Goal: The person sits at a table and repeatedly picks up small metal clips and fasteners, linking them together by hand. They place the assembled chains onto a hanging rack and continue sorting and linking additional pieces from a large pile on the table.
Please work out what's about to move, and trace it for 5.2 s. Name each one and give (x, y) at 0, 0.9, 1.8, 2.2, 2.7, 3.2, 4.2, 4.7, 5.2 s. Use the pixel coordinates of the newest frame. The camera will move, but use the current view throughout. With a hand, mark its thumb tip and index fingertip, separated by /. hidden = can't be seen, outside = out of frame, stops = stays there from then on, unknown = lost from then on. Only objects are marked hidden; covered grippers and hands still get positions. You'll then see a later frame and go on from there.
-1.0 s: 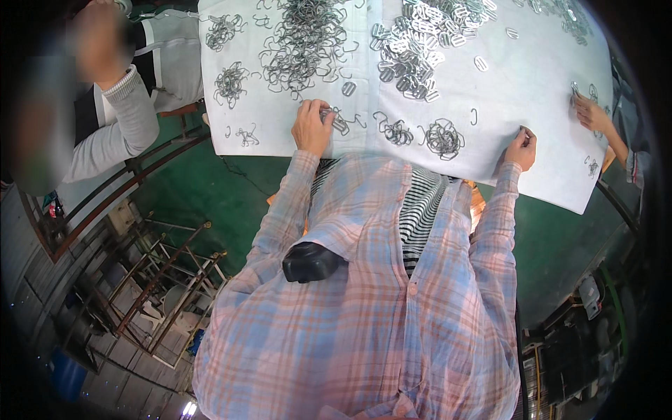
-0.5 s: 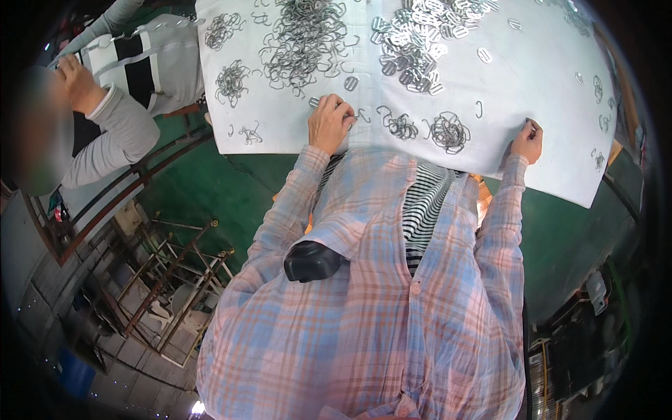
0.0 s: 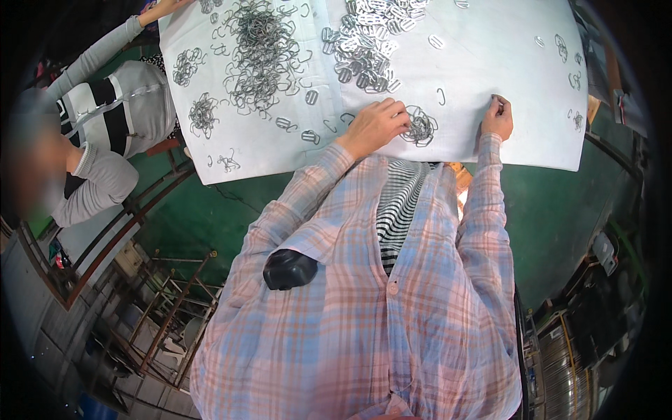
oval slotted metal buckle: (311, 136) (310, 139) (293, 139) stops
small wire hook: (330, 126) (330, 126) (330, 126) (330, 126) (330, 126) (349, 132) hidden hidden hidden
left hand: (401, 126)/(401, 121) (316, 144)/(313, 131) (368, 121)/(368, 113) (351, 127)/(349, 111) (307, 138)/(308, 129) (353, 133)/(350, 129) (351, 136)/(347, 131) (279, 92)/(277, 72) (259, 113)/(252, 102)

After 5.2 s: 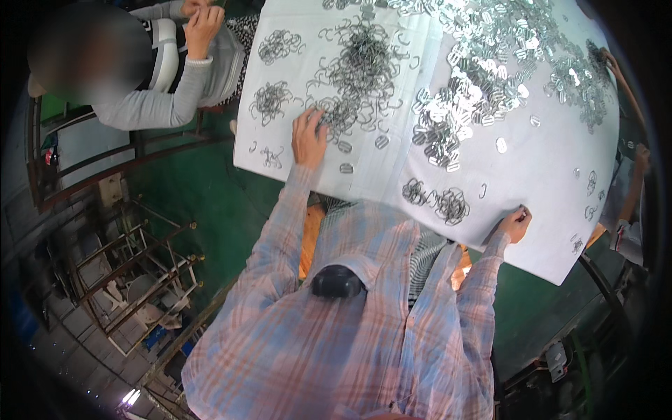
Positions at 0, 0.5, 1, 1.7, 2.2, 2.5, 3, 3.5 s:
left hand: (324, 128)/(323, 114) (323, 110)/(324, 97) unknown

